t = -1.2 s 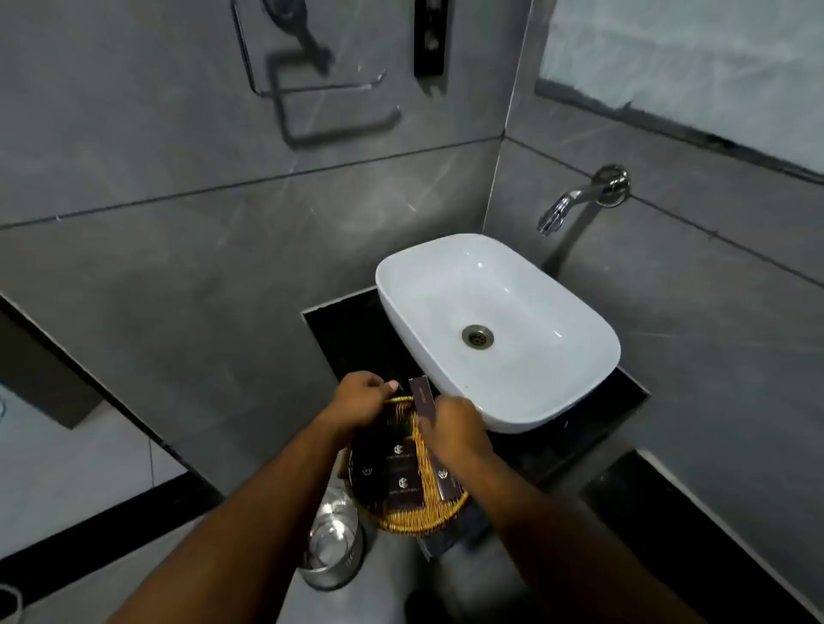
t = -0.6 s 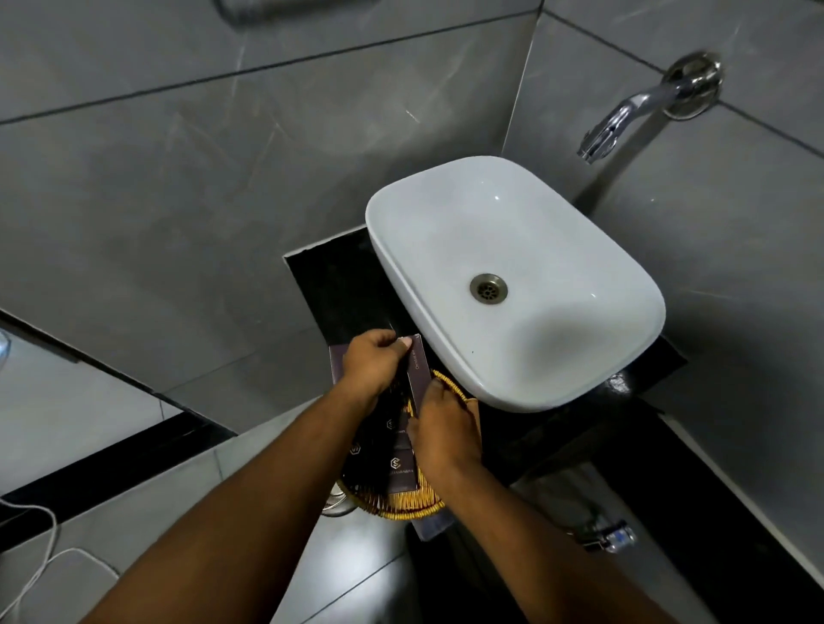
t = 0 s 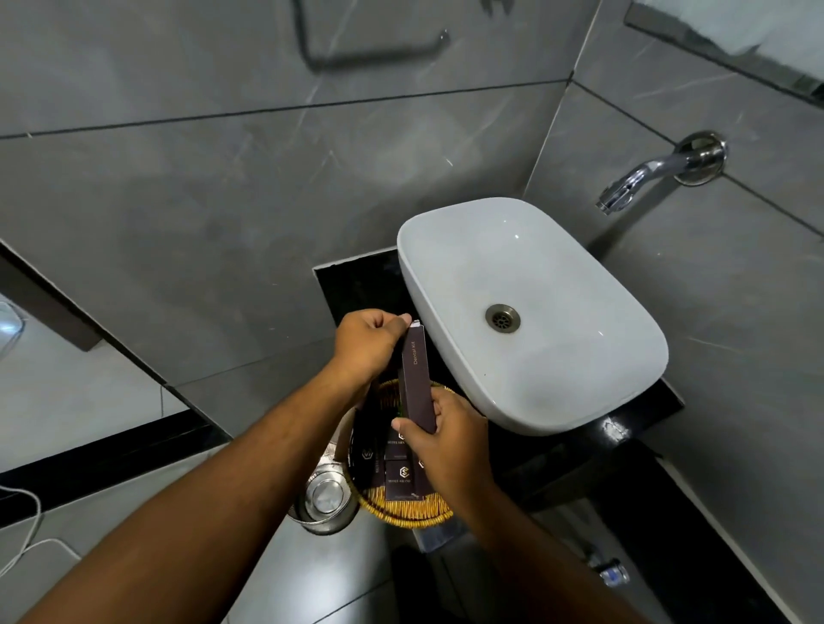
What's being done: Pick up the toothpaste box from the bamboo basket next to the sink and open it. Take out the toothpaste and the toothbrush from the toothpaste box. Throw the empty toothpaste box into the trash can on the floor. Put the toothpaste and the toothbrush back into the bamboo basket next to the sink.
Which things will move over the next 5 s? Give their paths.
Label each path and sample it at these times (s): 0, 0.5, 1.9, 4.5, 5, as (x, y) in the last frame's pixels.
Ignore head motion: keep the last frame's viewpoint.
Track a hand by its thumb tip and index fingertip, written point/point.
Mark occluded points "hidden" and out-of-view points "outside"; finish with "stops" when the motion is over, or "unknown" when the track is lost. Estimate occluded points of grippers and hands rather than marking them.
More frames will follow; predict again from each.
long dark brown toothpaste box: (417, 396) (410, 386) (371, 344) (309, 472) hidden
left hand: (408, 314)/(408, 337) (396, 312)/(397, 342) (326, 319)/(311, 319) unknown
right hand: (391, 419)/(413, 398) (379, 419)/(398, 398) (435, 390)/(428, 378) unknown

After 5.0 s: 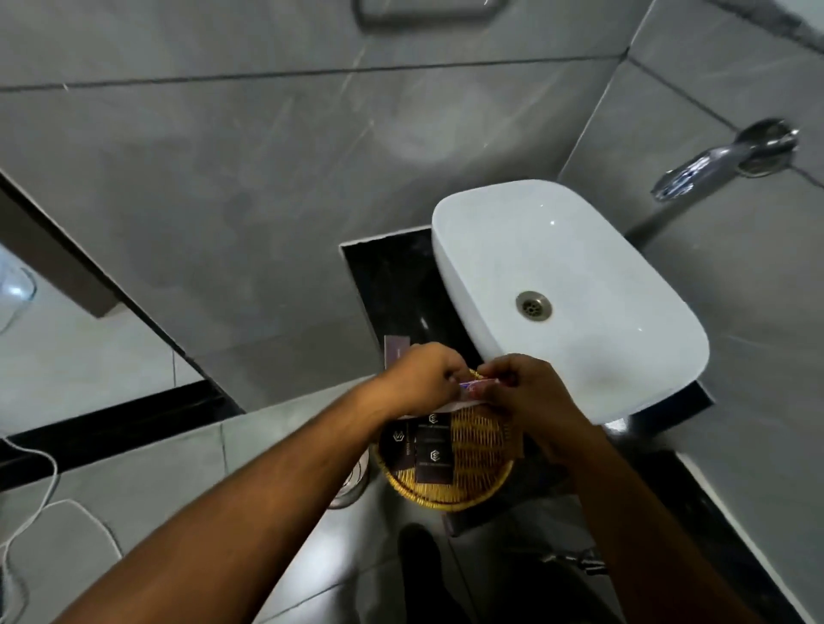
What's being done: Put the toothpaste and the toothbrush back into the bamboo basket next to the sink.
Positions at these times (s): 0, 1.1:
white toothbrush: (448, 407) (462, 419)
small blue and red toothpaste tube: (476, 387) (483, 452)
left hand: (473, 395)/(470, 395) (461, 411)/(460, 405)
right hand: (472, 391)/(476, 376) (486, 433)/(486, 431)

